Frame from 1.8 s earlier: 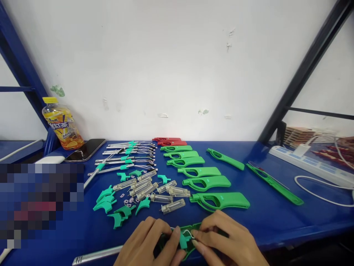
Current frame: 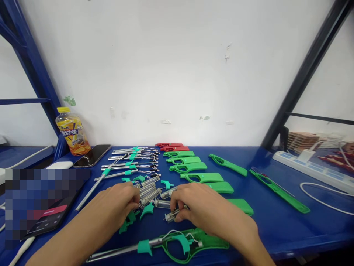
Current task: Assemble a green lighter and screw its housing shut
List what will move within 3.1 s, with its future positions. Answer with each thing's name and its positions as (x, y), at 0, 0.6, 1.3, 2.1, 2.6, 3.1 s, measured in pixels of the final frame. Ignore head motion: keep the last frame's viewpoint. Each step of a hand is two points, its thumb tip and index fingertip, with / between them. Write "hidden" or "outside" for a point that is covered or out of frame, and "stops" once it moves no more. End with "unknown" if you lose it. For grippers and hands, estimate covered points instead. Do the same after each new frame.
clear plastic gas tank: (176, 214) (174, 212) (171, 197) (171, 183) (168, 185) (164, 187)
left hand: (129, 202)/(133, 210) (127, 199)/(134, 207) (128, 198)/(129, 206) (150, 176)/(156, 176) (152, 176)/(159, 181) (148, 176)/(157, 180)
right hand: (179, 216)/(174, 218) (179, 206)/(175, 215) (181, 197)/(173, 203) (168, 186)/(167, 185) (163, 189)/(161, 184) (158, 195)/(159, 188)

